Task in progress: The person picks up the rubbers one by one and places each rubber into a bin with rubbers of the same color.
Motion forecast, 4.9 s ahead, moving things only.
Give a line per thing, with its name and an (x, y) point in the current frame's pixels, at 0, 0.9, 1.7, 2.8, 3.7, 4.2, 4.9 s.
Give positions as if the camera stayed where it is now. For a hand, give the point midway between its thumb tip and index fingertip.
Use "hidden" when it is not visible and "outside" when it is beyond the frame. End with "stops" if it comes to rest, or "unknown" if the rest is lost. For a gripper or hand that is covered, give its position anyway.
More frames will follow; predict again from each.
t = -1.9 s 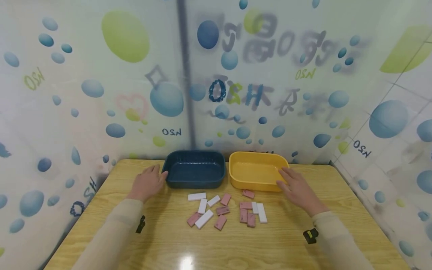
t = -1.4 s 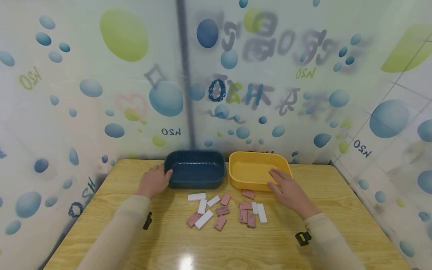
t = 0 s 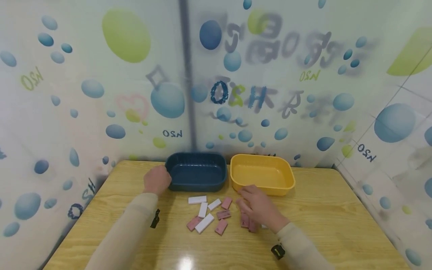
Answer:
right hand: (233, 197) (228, 202) (227, 202) (225, 202) (227, 203) (227, 204) (229, 197)

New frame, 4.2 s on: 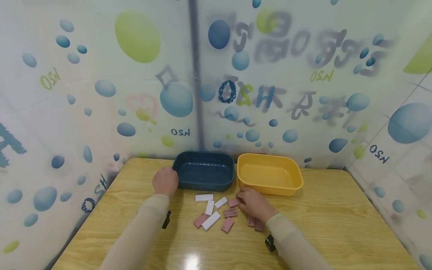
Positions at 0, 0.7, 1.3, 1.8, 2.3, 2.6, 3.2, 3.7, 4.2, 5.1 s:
pink rubber: (234, 202) (236, 195) (235, 185) (229, 179) (225, 178) (222, 178) (219, 183) stops
right hand: (234, 202) (236, 196) (236, 186) (229, 180) (224, 178) (221, 177) (219, 177) (219, 177) (225, 179) (234, 186)

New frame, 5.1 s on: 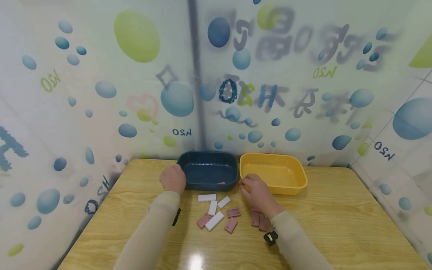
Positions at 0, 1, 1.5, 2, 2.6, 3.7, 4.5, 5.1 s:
small white rubber: (224, 202) (224, 202) (224, 202) (224, 203) (225, 203) (226, 198) (226, 189) (226, 179)
right hand: (236, 186) (228, 199) (223, 201) (224, 202) (227, 203) (228, 199) (228, 190) (227, 180)

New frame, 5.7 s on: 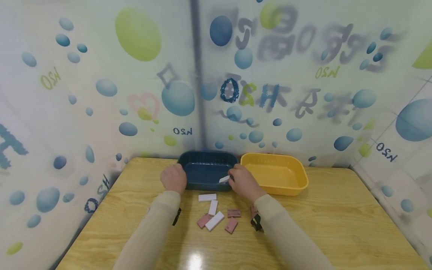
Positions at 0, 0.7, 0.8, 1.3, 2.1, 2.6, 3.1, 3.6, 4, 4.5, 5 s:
right hand: (225, 177) (225, 175) (226, 176) (227, 179) (224, 188) (222, 195) (219, 204) (216, 212) (217, 217) stops

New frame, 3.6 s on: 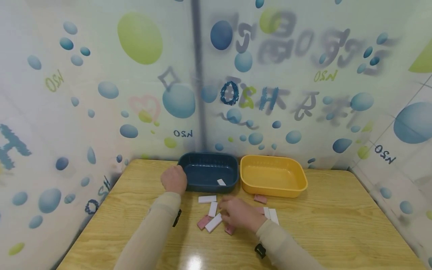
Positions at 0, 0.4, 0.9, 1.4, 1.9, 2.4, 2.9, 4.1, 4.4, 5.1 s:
long white rubber: (214, 223) (214, 223) (214, 223) (214, 223) (214, 223) (214, 220) (216, 207) (221, 187) (222, 184) (228, 177)
right hand: (216, 214) (218, 218) (218, 218) (217, 218) (218, 219) (216, 214) (218, 204) (224, 188) (225, 185) (229, 179)

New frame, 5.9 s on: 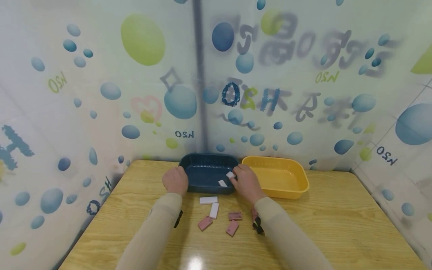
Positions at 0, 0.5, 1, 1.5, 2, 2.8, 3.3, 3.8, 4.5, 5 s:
right hand: (228, 176) (226, 175) (227, 173) (227, 173) (224, 182) (215, 196) (211, 204) (210, 207) (211, 208) (215, 208)

